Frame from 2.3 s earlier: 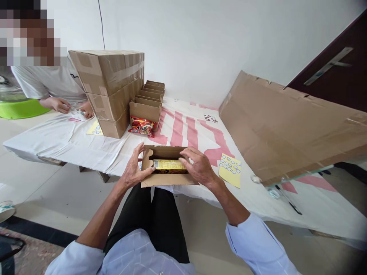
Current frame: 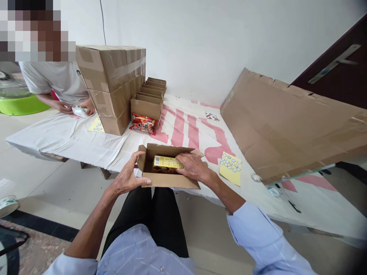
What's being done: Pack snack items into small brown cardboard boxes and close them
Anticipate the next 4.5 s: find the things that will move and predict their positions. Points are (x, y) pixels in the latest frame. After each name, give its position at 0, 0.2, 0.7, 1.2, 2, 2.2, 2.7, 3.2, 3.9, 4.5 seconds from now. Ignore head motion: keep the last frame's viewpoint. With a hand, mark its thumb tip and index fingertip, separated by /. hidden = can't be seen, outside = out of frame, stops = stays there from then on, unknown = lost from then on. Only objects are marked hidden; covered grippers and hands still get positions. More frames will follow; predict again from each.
open brown cardboard box: (169, 167) (170, 163) (167, 159) (169, 161) (161, 159) (162, 159) (162, 160) (163, 161) (164, 162) (163, 155)
yellow snack box: (169, 163) (167, 158) (161, 152) (168, 151) (158, 148) (161, 148) (167, 146) (171, 143) (168, 138) (133, 144)
left hand: (151, 178)/(145, 154) (151, 171)/(146, 153) (149, 163)/(146, 142) (152, 162)/(150, 141) (140, 153)/(146, 143) (141, 154)/(147, 143) (145, 151)/(149, 147) (148, 156)/(150, 145) (158, 137)/(153, 112) (123, 157)/(118, 146)
right hand: (178, 168)/(177, 164) (176, 162)/(174, 157) (168, 155)/(166, 149) (176, 154)/(175, 149) (163, 151)/(163, 144) (168, 150)/(166, 143) (176, 146)/(174, 138) (180, 142)/(179, 134) (174, 132)/(174, 122) (170, 162)/(166, 158)

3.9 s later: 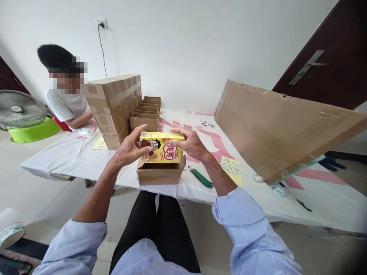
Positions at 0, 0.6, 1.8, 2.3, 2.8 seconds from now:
open brown cardboard box: (161, 170) (161, 165) (168, 156) stops
yellow snack box: (162, 147) (133, 155) (148, 165) (132, 166) (131, 172)
left hand: (153, 148)/(148, 126) (124, 167)/(119, 159) (141, 176)/(137, 171) (127, 177)/(127, 169) (126, 182)/(126, 178)
right hand: (166, 142)/(167, 133) (169, 170)/(165, 167) (156, 174)/(158, 158) (138, 173)/(141, 160) (136, 178)/(138, 166)

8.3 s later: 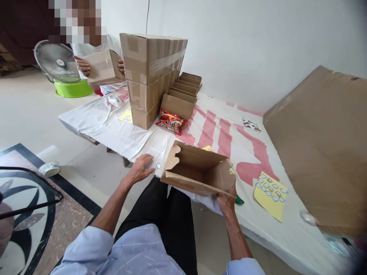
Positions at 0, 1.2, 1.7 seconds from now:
small blue-edged white sticker: (158, 166) (154, 166) (178, 199)
left hand: (152, 168)/(155, 159) (155, 165)/(153, 168) (180, 199)/(176, 199)
right hand: (212, 183)/(221, 174) (218, 192)/(221, 191) (174, 203)/(175, 201)

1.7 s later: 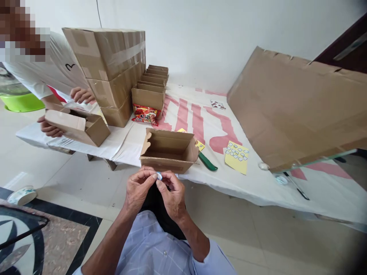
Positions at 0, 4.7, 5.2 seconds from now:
small blue-edged white sticker: (159, 176) (246, 163) (243, 164)
right hand: (156, 180)/(157, 179) (245, 165)/(244, 165) (242, 165)/(244, 164)

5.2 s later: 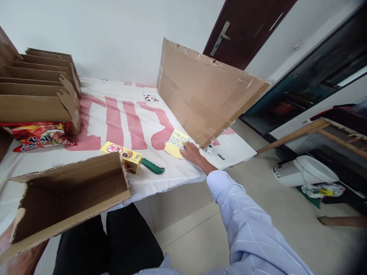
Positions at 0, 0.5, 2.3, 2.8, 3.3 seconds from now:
open brown cardboard box: hidden (80, 192) (74, 193) (37, 171) (2, 151)
right hand: (182, 150)/(183, 148) (175, 162)/(175, 160) (110, 201)/(123, 163) unknown

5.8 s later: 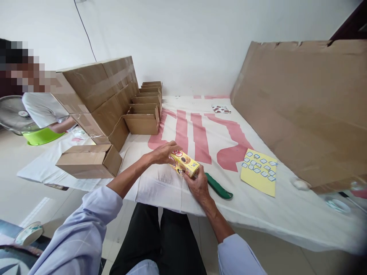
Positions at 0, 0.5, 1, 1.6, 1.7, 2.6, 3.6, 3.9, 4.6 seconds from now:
yellow snack box: (184, 162) (145, 133) (144, 132) (142, 131) (142, 132) (139, 134) stops
green utility knife: (218, 188) (218, 188) (218, 188) (218, 188) (218, 188) (212, 179) (209, 181) (215, 177) (130, 190)
taped brown cardboard box: (89, 161) (89, 161) (89, 161) (89, 161) (89, 161) (97, 164) (142, 192) (142, 194) (138, 198)
left hand: (175, 164)/(182, 153) (141, 135)/(140, 127) (149, 135)/(148, 127) (144, 131)/(146, 126) (144, 132)/(145, 125) (85, 156)/(79, 151) (122, 187)/(120, 179) (122, 196)/(119, 187) (122, 201)/(119, 189)
right hand: (182, 171)/(190, 164) (184, 172)/(189, 164) (184, 172)/(188, 165) (185, 172)/(187, 165) (185, 172)/(186, 165) (214, 181)/(215, 177) (202, 178)/(204, 173) (220, 179)/(219, 177) (141, 183)/(141, 185)

